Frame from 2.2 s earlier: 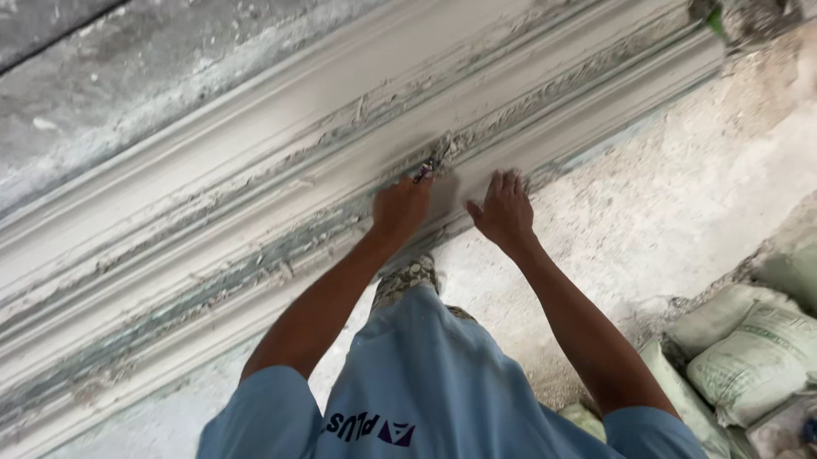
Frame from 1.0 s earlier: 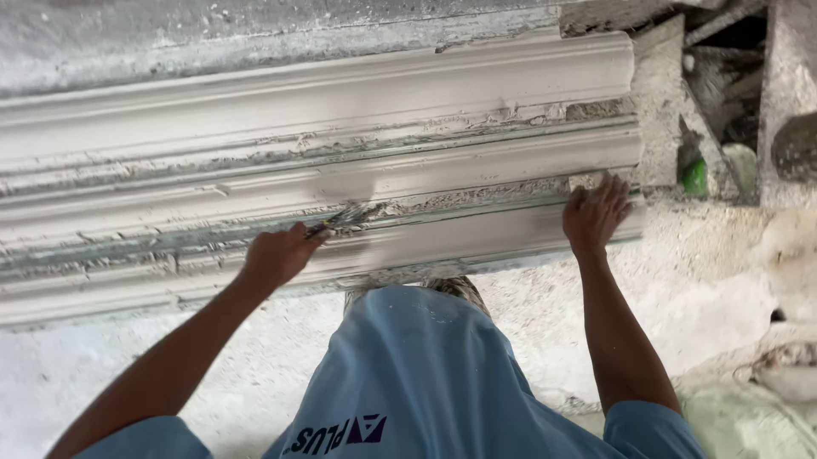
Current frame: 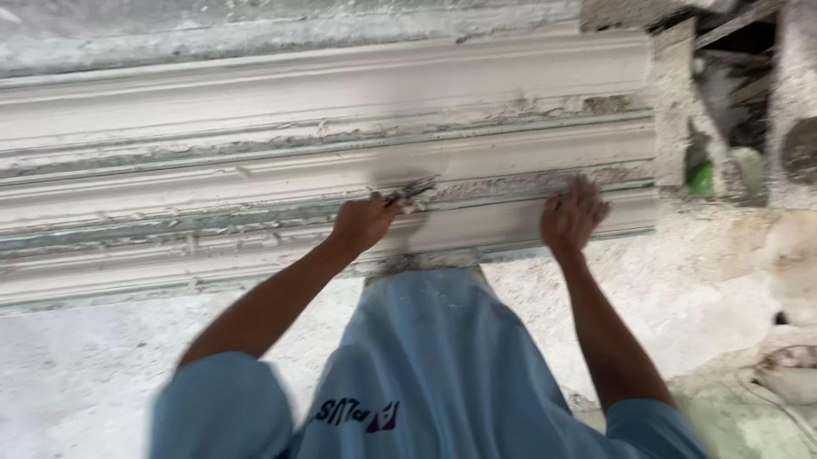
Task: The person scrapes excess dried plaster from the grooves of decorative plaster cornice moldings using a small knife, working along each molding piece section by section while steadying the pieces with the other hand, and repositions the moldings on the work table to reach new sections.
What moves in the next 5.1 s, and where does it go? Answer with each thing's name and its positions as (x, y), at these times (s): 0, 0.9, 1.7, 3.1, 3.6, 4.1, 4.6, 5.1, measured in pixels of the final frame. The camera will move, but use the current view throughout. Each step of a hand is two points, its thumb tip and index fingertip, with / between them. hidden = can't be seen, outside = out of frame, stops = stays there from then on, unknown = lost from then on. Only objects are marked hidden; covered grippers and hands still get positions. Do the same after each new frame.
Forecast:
small putty knife with purple handle: (405, 193) (453, 200) (581, 187) (437, 252) (322, 327) (178, 394) (38, 400) outside
left hand: (390, 217)/(385, 211) (461, 202)/(441, 210) (581, 200)/(572, 194) (450, 264)/(427, 242) (331, 342)/(324, 333) (188, 405)/(199, 393) (39, 398)/(60, 392) outside
right hand: (553, 189)/(575, 170) (552, 191)/(578, 169) (623, 170)/(641, 149) (589, 161)/(588, 146) (369, 268)/(368, 264) (230, 346)/(231, 338) (56, 403)/(45, 382) outside

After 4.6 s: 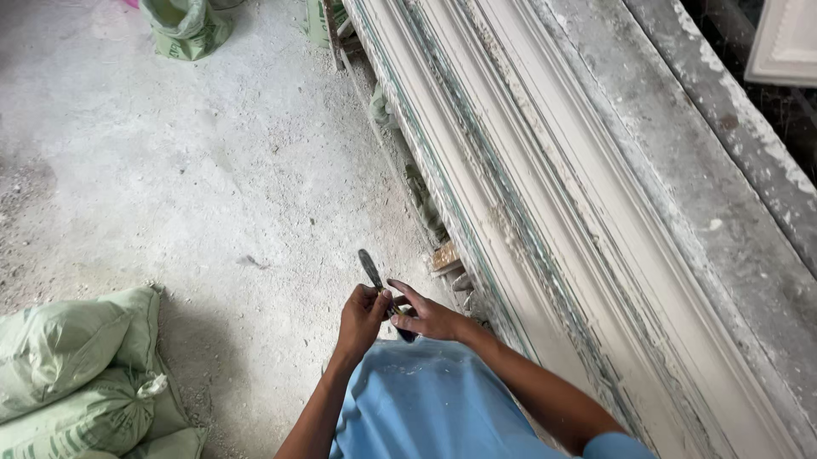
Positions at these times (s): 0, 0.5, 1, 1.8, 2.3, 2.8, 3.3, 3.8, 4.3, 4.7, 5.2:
small putty knife with purple handle: (380, 288) (374, 173) (415, 101) (448, 45) (431, 9) (435, 13) (464, 39) (467, 39) outside outside outside
left hand: (386, 292)/(384, 297) (368, 172)/(374, 185) (389, 80)/(387, 53) (431, 46)/(442, 40) (418, 30)/(419, 28) (415, 28)/(421, 21) (401, 17)/(419, 2) (406, 14)/(418, 5) outside outside outside
right hand: (395, 318)/(391, 282) (377, 197)/(381, 170) (409, 113)/(420, 102) (446, 52)/(455, 46) (429, 14)/(437, 10) (432, 14)/(438, 14) (459, 34)/(463, 50) (459, 34)/(457, 52) (424, 36)/(423, 49) (475, 196)/(498, 197) (480, 180)/(506, 190)

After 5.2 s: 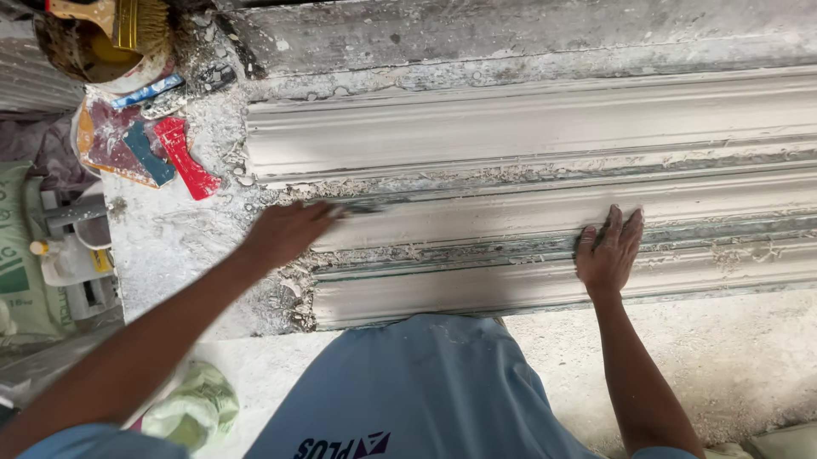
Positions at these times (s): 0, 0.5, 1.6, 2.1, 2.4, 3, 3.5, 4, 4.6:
small putty knife with purple handle: (347, 209) (386, 208) (497, 189) (507, 187) (468, 188) (459, 195) (492, 193) (529, 188) (529, 188)
left hand: (313, 220)/(344, 209) (355, 223)/(386, 210) (482, 202)/(483, 195) (486, 201)/(476, 206) (462, 197)/(453, 194) (449, 208)/(465, 195) (473, 200)/(483, 193) (506, 192)/(515, 187) (505, 200)/(523, 190)
right hand: (593, 228)/(618, 204) (590, 229)/(614, 205) (595, 231)/(614, 208) (628, 237)/(647, 216) (625, 240)/(645, 216) (621, 242)/(642, 220) (623, 244)/(643, 221) (624, 245)/(642, 222) (618, 244)/(637, 224)

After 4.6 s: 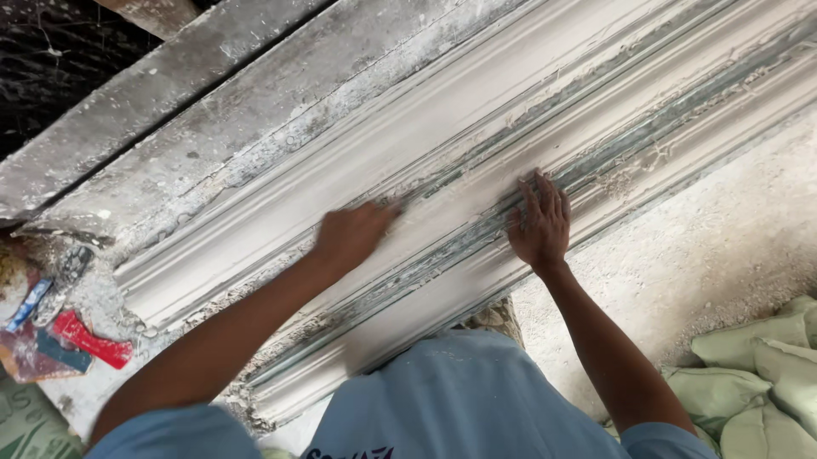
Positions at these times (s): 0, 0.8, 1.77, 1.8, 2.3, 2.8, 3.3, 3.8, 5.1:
small putty knife with purple handle: (401, 203) (335, 230) (611, 88) (632, 74) (411, 190) (639, 36) (596, 81) (565, 83) outside
left hand: (383, 225)/(397, 206) (332, 247)/(331, 228) (592, 108)/(584, 111) (610, 92)/(605, 97) (403, 206)/(393, 191) (629, 52)/(627, 47) (598, 97)/(574, 90) (559, 96)/(544, 92) outside
right hand: (516, 207)/(524, 180) (583, 155)/(588, 128) (630, 138)/(635, 109) (631, 138)/(636, 109) (624, 143)/(631, 113) (666, 104)/(670, 74) (747, 51)/(758, 21) (759, 46)/(766, 12) (730, 62)/(740, 27)

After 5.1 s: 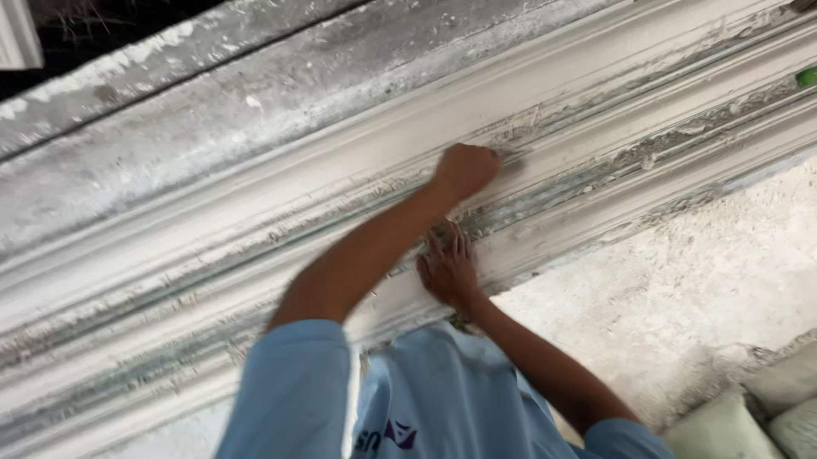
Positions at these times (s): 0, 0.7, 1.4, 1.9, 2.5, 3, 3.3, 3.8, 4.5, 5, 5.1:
small putty knife with purple handle: (502, 158) (486, 154) (458, 187) (381, 199) (582, 117) (426, 197) (616, 113) (506, 160) (449, 172) (622, 100) (578, 117)
left hand: (487, 161)/(485, 159) (473, 173)/(468, 172) (435, 207)/(453, 195) (368, 214)/(375, 192) (565, 135)/(564, 115) (407, 214)/(428, 191) (598, 125)/(610, 110) (494, 184)/(502, 159) (442, 186)/(438, 169) (619, 102)/(608, 132) (567, 133)/(565, 121)
right hand: (422, 248)/(434, 220) (553, 183)/(566, 157) (556, 185)/(568, 159) (558, 188)/(567, 160) (551, 195)/(567, 166) (660, 138)/(682, 108) (665, 141)/(684, 106) (668, 143)/(687, 107) (677, 142)/(690, 108) (684, 135)/(696, 104) (682, 137)/(692, 106)

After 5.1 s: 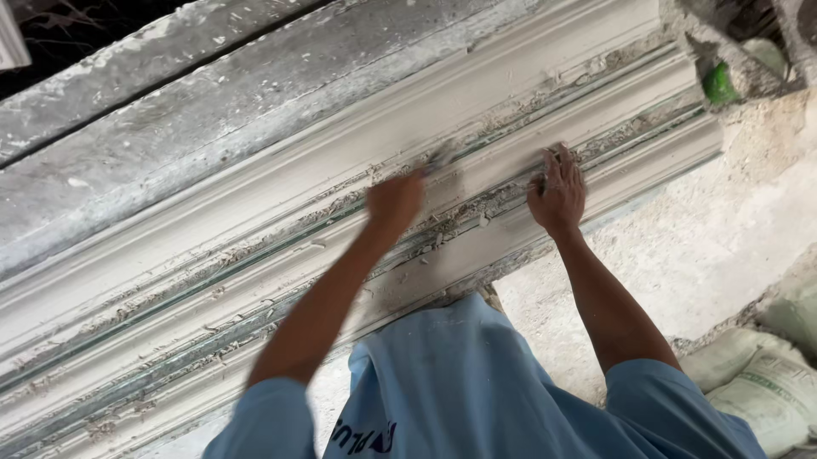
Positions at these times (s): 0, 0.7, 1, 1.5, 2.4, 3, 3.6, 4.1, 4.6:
small putty knife with purple handle: (431, 164) (564, 102) (424, 167) (511, 124) (458, 151) (498, 131) (508, 131) (533, 114) (672, 39)
left hand: (420, 183)/(422, 167) (559, 119)/(559, 102) (411, 187)/(414, 164) (498, 140)/(503, 121) (458, 162)/(459, 145) (492, 144)/(493, 125) (504, 144)/(500, 131) (526, 126)/(527, 116) (665, 49)/(658, 40)
right hand: (540, 176)/(547, 146) (553, 178)/(564, 149) (641, 121)/(667, 90) (659, 118)/(682, 89) (653, 119)/(671, 95) (645, 115)/(669, 100) (635, 122)/(664, 107) (627, 124)/(661, 104) (627, 118)/(656, 102)

